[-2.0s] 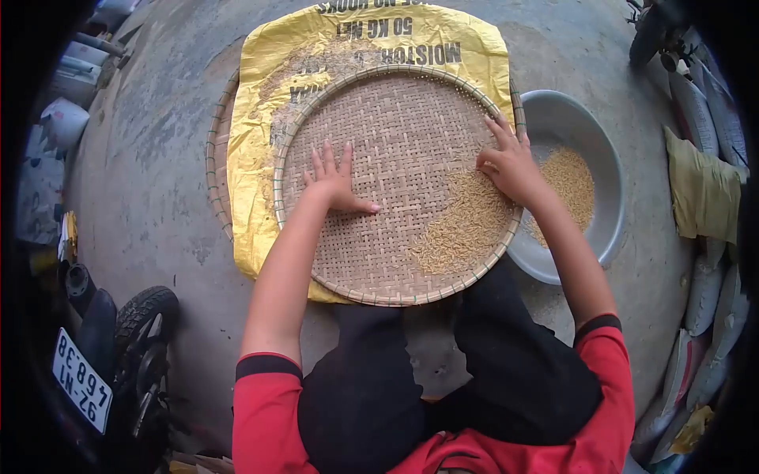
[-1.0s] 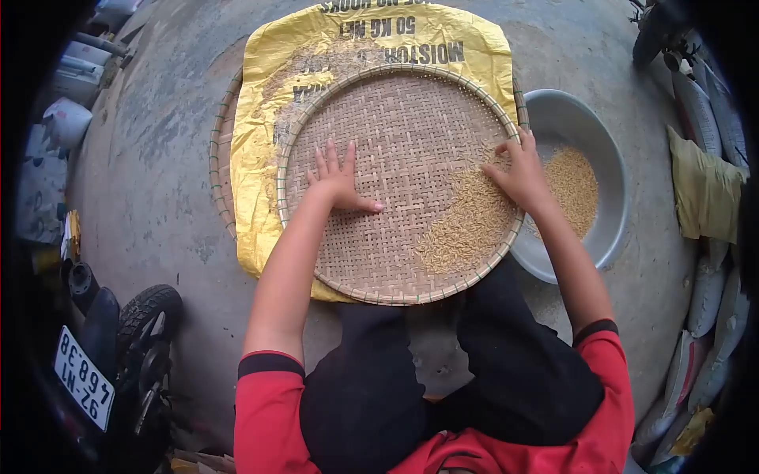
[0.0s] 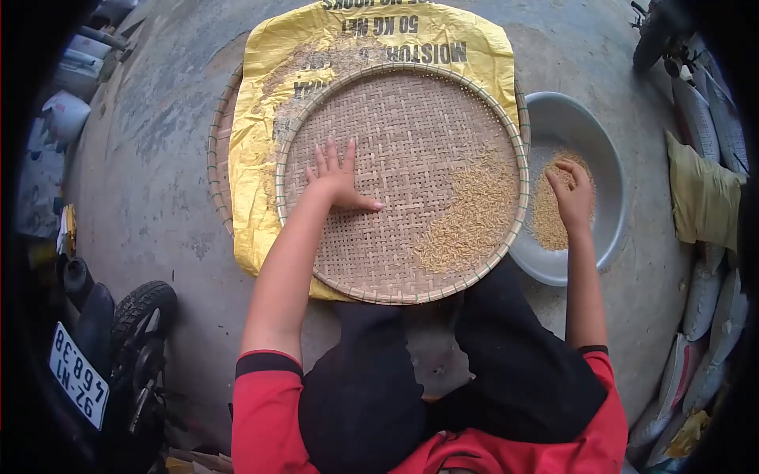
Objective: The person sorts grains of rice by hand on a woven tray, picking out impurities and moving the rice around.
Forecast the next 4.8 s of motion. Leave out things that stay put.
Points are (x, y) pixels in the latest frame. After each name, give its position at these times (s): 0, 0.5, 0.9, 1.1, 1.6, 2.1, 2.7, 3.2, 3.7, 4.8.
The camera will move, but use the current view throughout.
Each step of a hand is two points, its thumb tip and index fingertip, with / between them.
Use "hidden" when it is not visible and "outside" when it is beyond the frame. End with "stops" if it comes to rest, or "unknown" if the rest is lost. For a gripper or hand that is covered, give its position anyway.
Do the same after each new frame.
right hand: (550, 176)/(557, 172) (512, 181)/(513, 169) (508, 171)/(512, 166) (519, 169)/(522, 164) (527, 167)/(531, 151) (508, 167)/(513, 160) (555, 173)/(559, 168) (520, 182)/(519, 171) (514, 181)/(516, 175) (513, 192)/(518, 186)

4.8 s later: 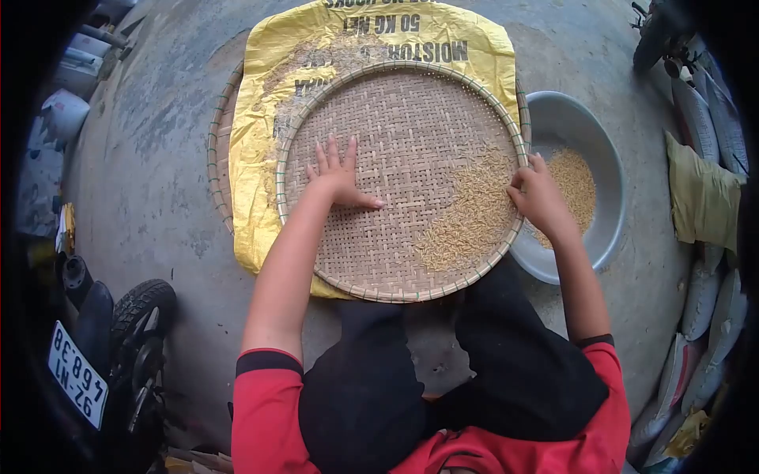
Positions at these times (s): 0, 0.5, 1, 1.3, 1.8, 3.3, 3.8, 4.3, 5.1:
right hand: (514, 190)/(519, 184) (544, 177)/(548, 174) (526, 185)/(525, 177) (520, 183)/(520, 181) (519, 179)/(522, 176) (523, 179)/(524, 176) (523, 179)/(522, 171) (541, 193)/(548, 184) (513, 182)/(513, 176)

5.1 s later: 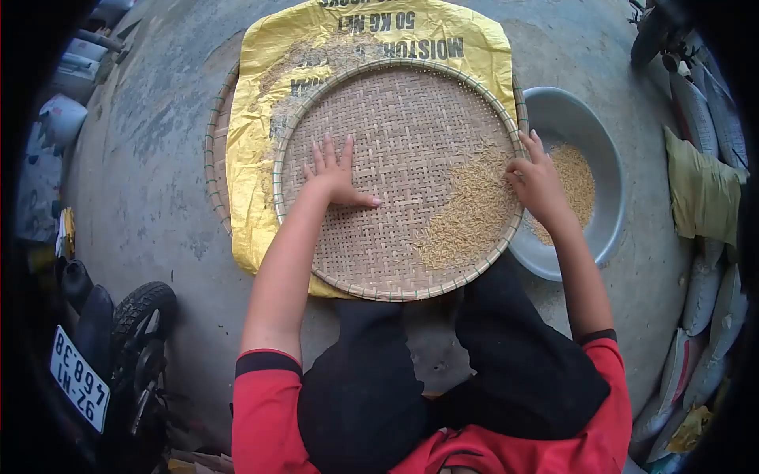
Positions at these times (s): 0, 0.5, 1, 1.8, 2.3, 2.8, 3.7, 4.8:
right hand: (510, 179)/(511, 172) (494, 183)/(494, 179) (507, 182)/(510, 179) (544, 179)/(554, 177) (515, 187)/(517, 181) (552, 184)/(553, 183) (499, 162)/(508, 155) (543, 180)/(548, 169)

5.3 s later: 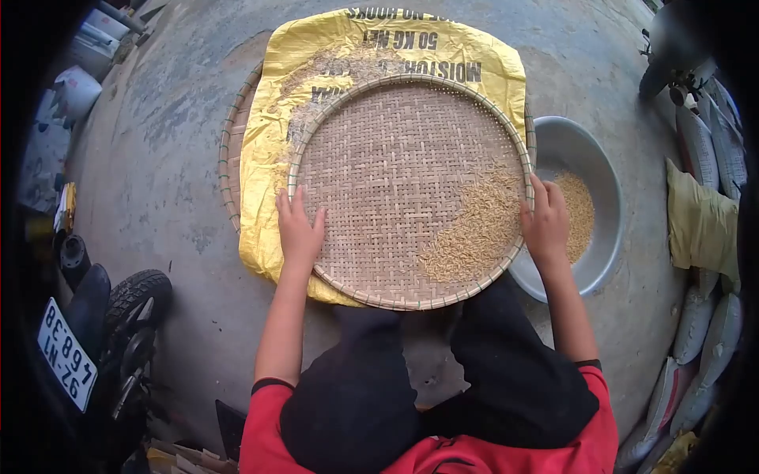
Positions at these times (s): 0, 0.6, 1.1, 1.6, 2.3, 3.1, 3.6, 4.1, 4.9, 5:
right hand: (522, 199)/(533, 180) (441, 241)/(446, 232) (553, 216)/(562, 211) (449, 240)/(448, 228) (442, 238)/(447, 233) (500, 210)/(502, 208) (445, 252)/(448, 245) (565, 213)/(571, 214) (423, 260)/(426, 251) (423, 257)/(427, 249)

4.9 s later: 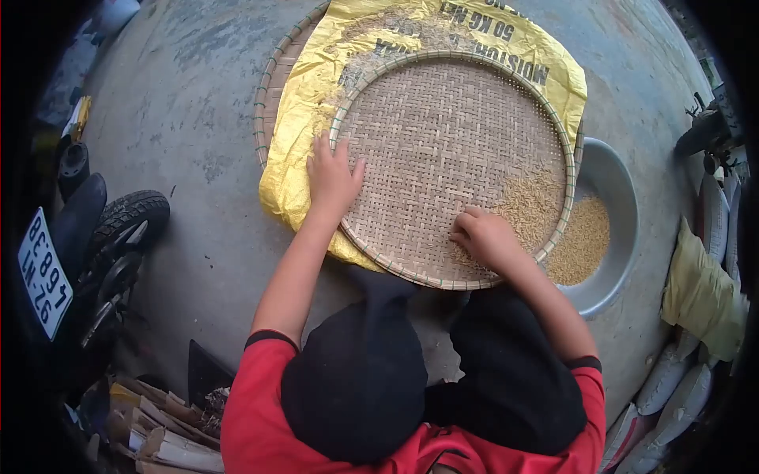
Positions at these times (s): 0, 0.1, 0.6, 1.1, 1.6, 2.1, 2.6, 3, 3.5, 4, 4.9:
round woven bamboo sieve tray: (452, 169) (452, 169) (452, 169) (452, 169) (452, 169) (452, 169) (467, 182) (472, 183) (476, 183) (480, 170) (485, 152)
right hand: (455, 239)/(461, 231) (455, 237)/(461, 230) (469, 225)/(476, 221) (463, 236)/(476, 222) (483, 220)/(488, 217) (592, 231)/(594, 220) (589, 214)/(596, 191) (619, 219)/(619, 186) (621, 220)/(624, 188) (608, 218)/(616, 189) (574, 223)/(571, 208)

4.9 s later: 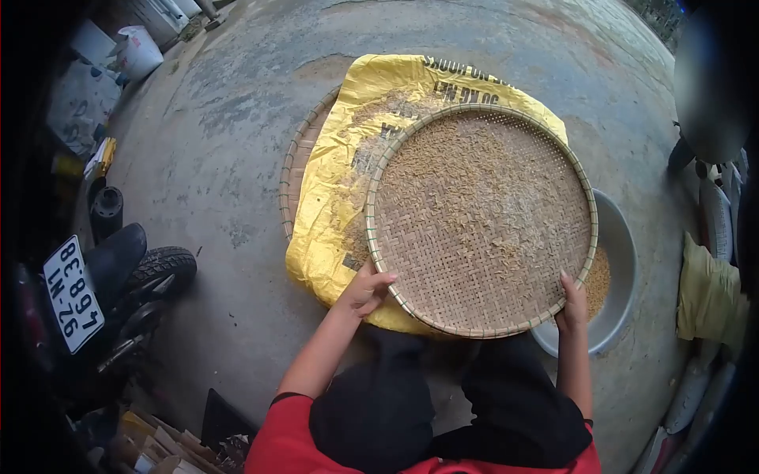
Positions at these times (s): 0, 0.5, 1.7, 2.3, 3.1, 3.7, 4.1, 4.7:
round woven bamboo sieve tray: (482, 220) (473, 254) stops
left hand: (392, 274)/(392, 244) (376, 239)/(363, 228) (400, 239)/(393, 219) stops
right hand: (564, 271)/(562, 257) (566, 262)/(561, 260) (482, 231)/(477, 211) (442, 267)/(437, 237) (551, 221)/(555, 221) (527, 228)/(526, 223) (520, 226)/(521, 224) (493, 178)/(484, 166)

